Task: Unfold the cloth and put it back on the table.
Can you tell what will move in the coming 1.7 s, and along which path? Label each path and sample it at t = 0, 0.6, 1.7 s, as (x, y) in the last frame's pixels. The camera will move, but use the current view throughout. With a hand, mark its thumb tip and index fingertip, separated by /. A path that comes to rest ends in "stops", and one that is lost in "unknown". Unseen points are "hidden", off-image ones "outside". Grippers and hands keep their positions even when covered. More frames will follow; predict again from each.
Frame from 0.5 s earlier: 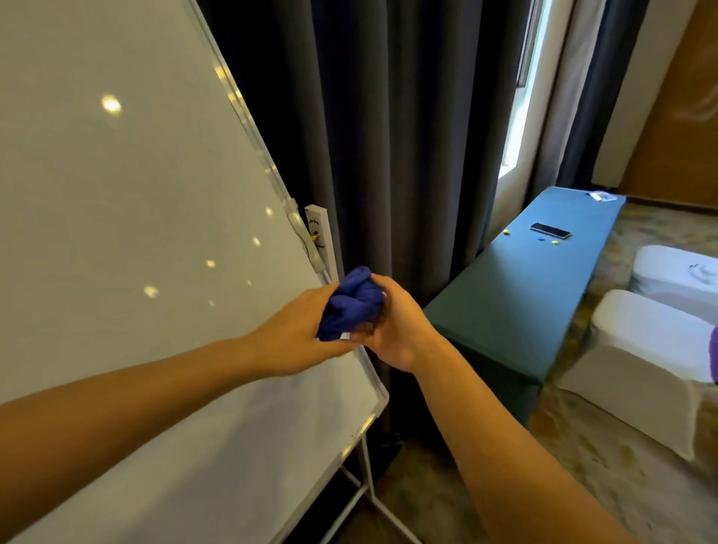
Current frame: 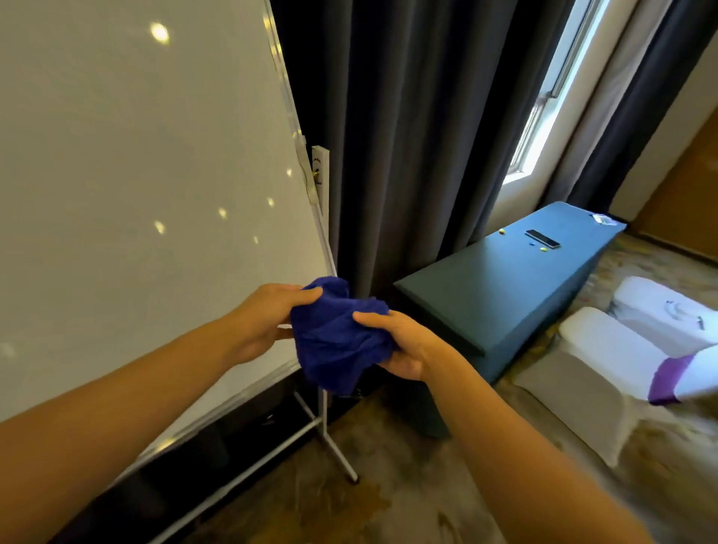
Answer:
blue cloth: (338, 337) (483, 337) (486, 229)
left hand: (323, 292)/(328, 301) (416, 283)/(423, 280) (443, 249)/(435, 240)
right hand: (351, 319)/(343, 315) (533, 344)/(549, 340) (531, 223)/(529, 219)

